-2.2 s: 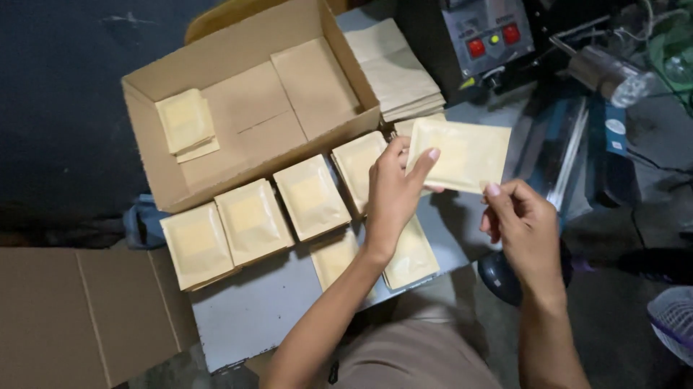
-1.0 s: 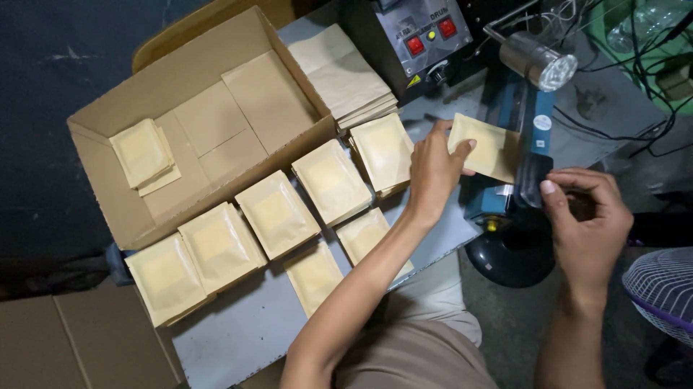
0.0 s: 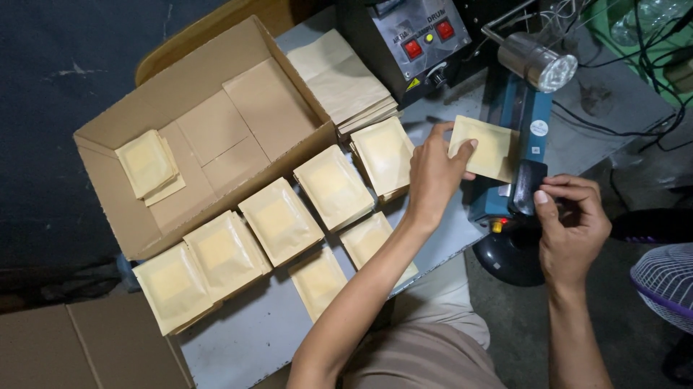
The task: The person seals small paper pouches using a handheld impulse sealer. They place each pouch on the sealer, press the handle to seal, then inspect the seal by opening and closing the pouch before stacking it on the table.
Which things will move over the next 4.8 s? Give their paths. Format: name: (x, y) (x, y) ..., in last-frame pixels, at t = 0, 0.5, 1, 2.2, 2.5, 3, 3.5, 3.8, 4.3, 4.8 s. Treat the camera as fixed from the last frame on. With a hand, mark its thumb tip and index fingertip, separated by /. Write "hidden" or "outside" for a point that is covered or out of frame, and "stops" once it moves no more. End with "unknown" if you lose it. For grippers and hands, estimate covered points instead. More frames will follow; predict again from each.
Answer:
left hand: (475, 142)/(461, 127) (473, 144)/(458, 126) (472, 144)/(455, 127) (467, 147)/(455, 126) (464, 154)/(459, 122) (469, 174)/(461, 128) (461, 174)/(462, 128) (460, 173)/(464, 124) (458, 173)/(467, 130) (458, 170)/(474, 131)

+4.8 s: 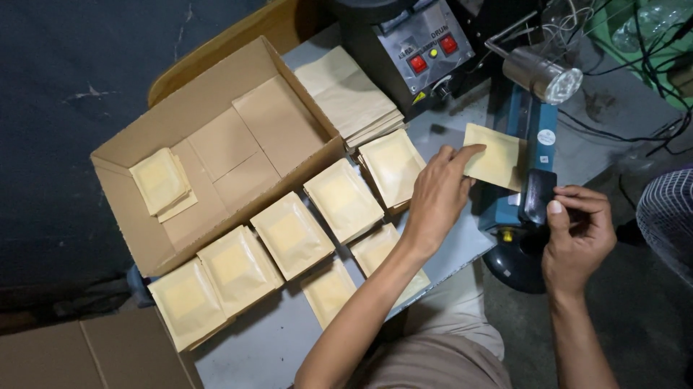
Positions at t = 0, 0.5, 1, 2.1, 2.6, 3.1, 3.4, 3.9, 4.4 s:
small kraft paper pouch: (495, 157) (494, 159) (494, 187) (503, 163) (499, 158) (496, 157) (496, 156) (492, 158) (485, 158)
left hand: (466, 183)/(481, 144) (454, 178)/(481, 145) (461, 196)/(482, 181) (485, 150)/(468, 139) (487, 146)/(469, 133) (474, 144)/(470, 131) (470, 147)/(471, 132) (469, 165)/(465, 138) (466, 170)/(457, 140)
right hand: (557, 201)/(565, 200) (557, 201)/(561, 200) (575, 190)/(580, 186) (570, 187)/(579, 182) (550, 204)/(558, 200) stops

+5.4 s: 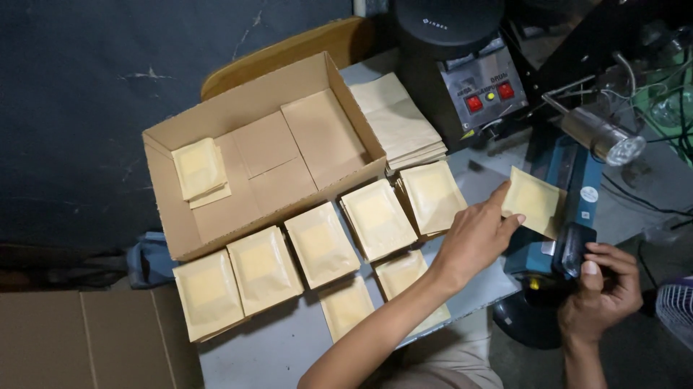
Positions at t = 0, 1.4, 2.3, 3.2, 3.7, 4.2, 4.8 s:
small kraft paper pouch: (533, 202) (532, 207) (534, 212) (524, 220) (505, 230) (398, 219) (324, 235)
blue impulse sealer with black handle: (584, 207) (583, 208) (584, 209) (582, 209) (591, 205) (548, 216) (548, 216)
left hand: (522, 218)/(507, 180) (516, 220)/(503, 184) (512, 214)/(507, 186) (510, 226)/(500, 188) (488, 235)/(473, 197) (381, 259)/(371, 238) (269, 278)/(266, 237)
right hand: (590, 258)/(593, 260) (593, 261)/(591, 263) (594, 265)/(592, 265) (592, 269)/(592, 270) (617, 273)/(612, 272) (642, 291)/(624, 262) (324, 209)/(340, 216)

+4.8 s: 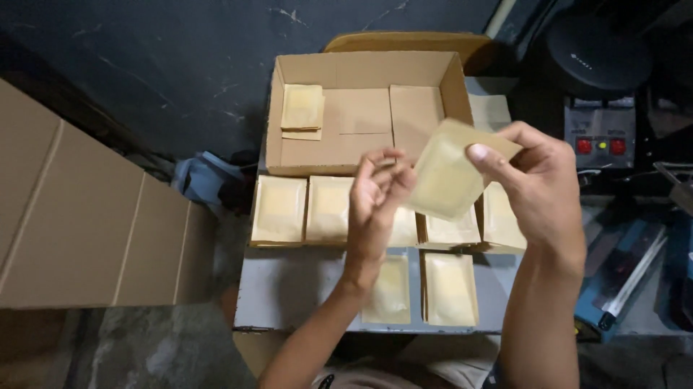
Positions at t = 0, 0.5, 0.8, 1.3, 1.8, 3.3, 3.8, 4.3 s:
small kraft paper pouch: (457, 171) (431, 155) (431, 153) (452, 142) (447, 127) (448, 139) (442, 123) (457, 115)
left hand: (412, 178)/(403, 155) (416, 110)/(421, 125) (428, 108)/(420, 122) (441, 113)/(429, 126) (429, 97)/(423, 110) (462, 125)/(453, 96) (438, 80)/(436, 85) (442, 101)/(434, 90)
right hand: (471, 148)/(479, 159) (450, 122)/(452, 139) (445, 121)/(448, 131) (453, 114)/(458, 122) (483, 90)/(473, 112) (466, 102)/(484, 133) (467, 105)/(468, 107) (511, 79)/(514, 87)

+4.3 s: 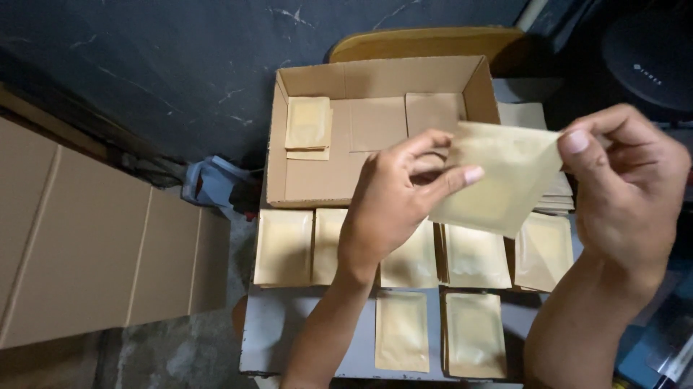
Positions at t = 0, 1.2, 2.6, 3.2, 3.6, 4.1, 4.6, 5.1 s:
small kraft paper pouch: (495, 178) (509, 206) (517, 137) (499, 96) (496, 157) (463, 254) (449, 314) (431, 343)
left hand: (478, 175)/(465, 147) (468, 148)/(471, 133) (486, 193)/(471, 176) (447, 167)/(433, 126) (477, 224)/(440, 224) (442, 321)/(436, 292) (422, 343)/(389, 356) (407, 375)/(404, 346)
right hand: (568, 130)/(571, 137) (534, 178)/(520, 152) (539, 125)/(560, 109) (507, 178)/(502, 126) (490, 208)/(518, 178) (475, 242)/(475, 249) (452, 327)/(462, 285) (453, 379)/(471, 297)

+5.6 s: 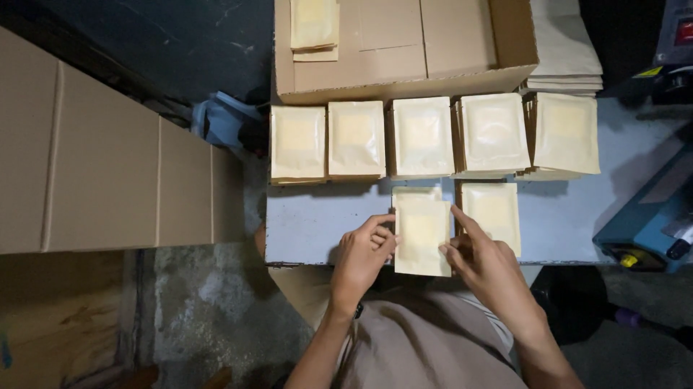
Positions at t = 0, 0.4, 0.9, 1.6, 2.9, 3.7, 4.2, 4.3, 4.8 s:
small kraft paper pouch: (422, 237) (419, 225) (417, 221) (420, 220) stops
small kraft paper pouch: (313, 21) (313, 21) (313, 21) (313, 21) (313, 21) (318, 11) outside outside outside
left hand: (399, 237)/(395, 217) (398, 225)/(392, 207) (388, 222)/(382, 198) (397, 223)/(390, 198) (307, 54)/(302, 50) (336, 37)/(326, 43) outside outside outside
right hand: (443, 253)/(452, 202) (443, 238)/(446, 199) (443, 238)/(449, 205) (441, 238)/(444, 211) (567, 213)/(569, 205) outside outside outside outside

